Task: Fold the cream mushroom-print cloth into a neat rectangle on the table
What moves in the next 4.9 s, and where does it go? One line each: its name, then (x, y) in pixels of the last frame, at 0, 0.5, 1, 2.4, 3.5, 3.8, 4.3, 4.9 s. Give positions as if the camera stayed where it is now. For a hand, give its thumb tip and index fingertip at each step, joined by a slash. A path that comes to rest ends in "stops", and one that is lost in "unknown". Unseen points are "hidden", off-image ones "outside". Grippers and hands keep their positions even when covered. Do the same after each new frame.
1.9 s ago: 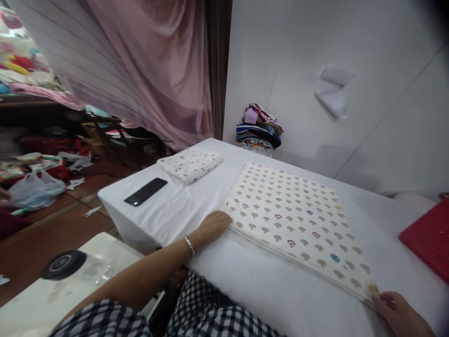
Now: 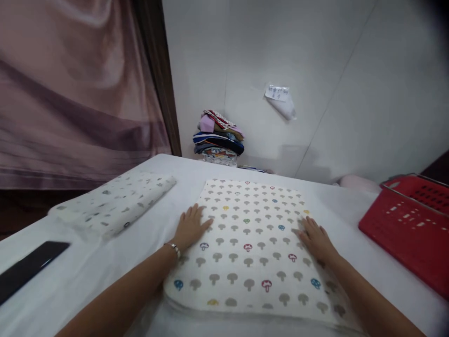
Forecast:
cream mushroom-print cloth: (254, 234) (251, 232) (255, 231) (245, 229) (249, 228) (254, 230) (260, 233) (261, 244)
left hand: (211, 220)/(204, 208) (210, 214)/(204, 202) (221, 189)/(214, 183) (222, 185)/(214, 179) (218, 192)/(216, 187) (208, 227)/(205, 213) (181, 256)/(177, 238) (163, 287)/(169, 281)
right hand: (300, 232)/(302, 222) (299, 225)/(301, 216) (292, 206)/(296, 201) (276, 189)/(281, 186) (297, 210)/(301, 204) (315, 251)/(317, 239) (342, 292)/(338, 273) (314, 330)/(300, 301)

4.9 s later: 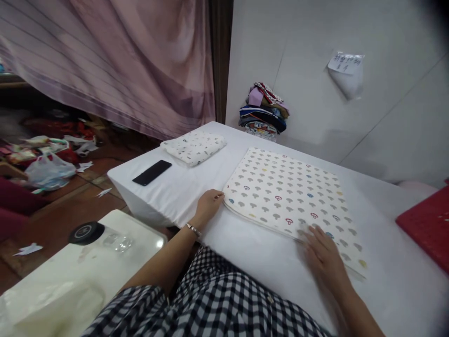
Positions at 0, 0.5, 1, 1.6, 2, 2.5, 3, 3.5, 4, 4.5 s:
left hand: (221, 196)/(223, 196) (228, 212)/(229, 213) (231, 211)/(232, 213) (229, 210)/(230, 210) (228, 210)/(231, 204) (225, 211)/(228, 210) (225, 210)/(230, 211) (226, 209)/(232, 204) (229, 205)/(235, 205) (232, 203)/(235, 203)
right hand: (315, 250)/(310, 237) (246, 217)/(245, 216) (242, 214)/(238, 213) (241, 211)/(239, 212) (243, 208)/(241, 211) (239, 211)/(238, 212) (237, 215)/(235, 213) (238, 212)/(236, 210) (260, 219)/(255, 208) (269, 228)/(264, 228)

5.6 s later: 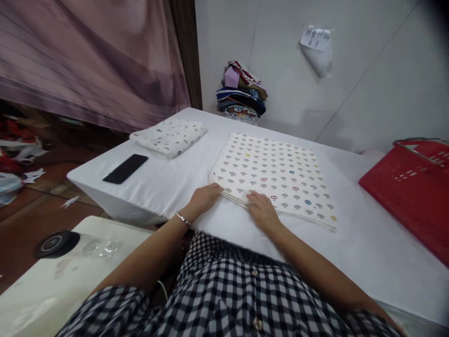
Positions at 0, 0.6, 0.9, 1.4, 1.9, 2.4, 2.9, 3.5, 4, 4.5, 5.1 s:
left hand: (220, 194)/(224, 193) (234, 202)/(235, 200) stops
right hand: (251, 207)/(249, 210) (248, 209)/(245, 209) (247, 205)/(245, 206) (246, 202)/(244, 204) (247, 202)/(245, 205) (246, 202)/(245, 204) (243, 204)/(243, 206) (242, 203)/(242, 203) stops

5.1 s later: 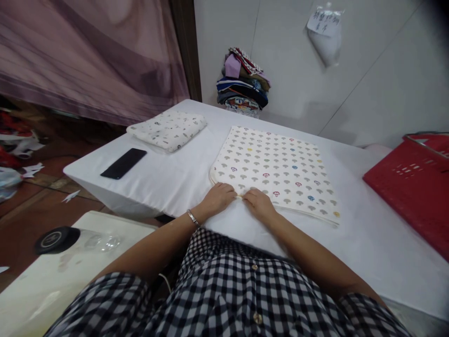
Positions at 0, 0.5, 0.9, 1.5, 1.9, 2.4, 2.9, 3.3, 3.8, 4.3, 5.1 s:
left hand: (236, 198)/(235, 198) (235, 195)/(235, 197) (238, 198)/(234, 201) (236, 199)/(236, 201) (240, 197)/(240, 197) (241, 195)/(239, 194) (241, 194)/(239, 193) (241, 194)/(239, 193) (242, 197)/(241, 196) (265, 209)/(268, 205) (267, 204)/(266, 204)
right hand: (243, 199)/(242, 200) (243, 198)/(242, 198) (244, 197)/(243, 198) (242, 203)/(240, 200) (245, 199)/(242, 198) (281, 207)/(276, 207) (274, 205)/(273, 205) (273, 204)/(274, 208) (276, 209)/(275, 212) (273, 209)/(275, 212) (283, 208)/(281, 209)

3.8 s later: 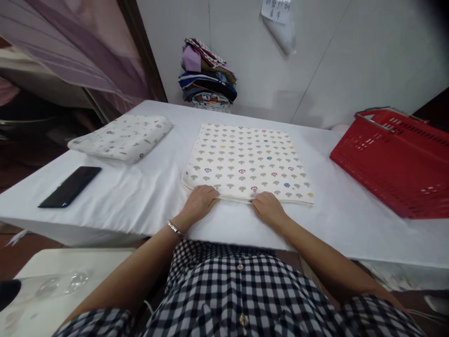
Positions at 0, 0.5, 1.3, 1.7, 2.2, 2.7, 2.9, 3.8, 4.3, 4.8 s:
left hand: (219, 199)/(219, 197) (244, 206)/(247, 201) (246, 200)/(245, 200) (246, 200)/(246, 200) (255, 203)/(258, 200) (262, 198)/(262, 198) (261, 199)/(262, 198) (274, 198)/(274, 199) stops
right hand: (255, 203)/(256, 206) (253, 204)/(255, 206) (261, 200)/(261, 201) (267, 201)/(268, 203) (267, 202)/(267, 203) (270, 199)/(270, 200) (277, 198)/(276, 199) (283, 202)/(281, 201) (324, 204)/(319, 201) (319, 205)/(316, 198)

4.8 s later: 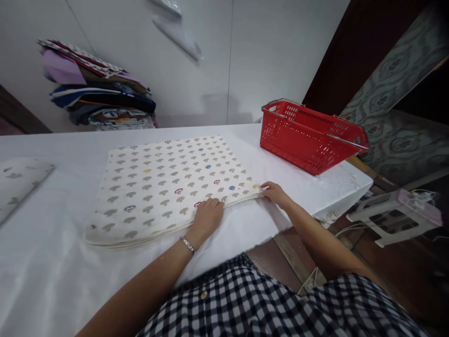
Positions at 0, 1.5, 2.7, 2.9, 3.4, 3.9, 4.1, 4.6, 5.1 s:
cream mushroom-print cloth: (172, 180) (171, 181) (178, 183) (184, 182) (183, 183) (181, 183) (182, 182) (176, 182) (180, 182)
left hand: (219, 210)/(222, 207) (220, 212)/(223, 210) (212, 219)/(214, 220) (193, 230)/(193, 230) (119, 262)/(120, 253) (109, 265)/(115, 250) (108, 263)/(117, 255) (104, 262)/(114, 254) (105, 262)/(114, 251)
right hand: (262, 195)/(259, 189) (259, 194)/(261, 197) (241, 209)/(239, 194) (243, 210)/(240, 195) (245, 213)/(242, 196) (244, 210)/(240, 195) (242, 212)/(237, 203) (245, 211)/(237, 202) (240, 213)/(234, 202)

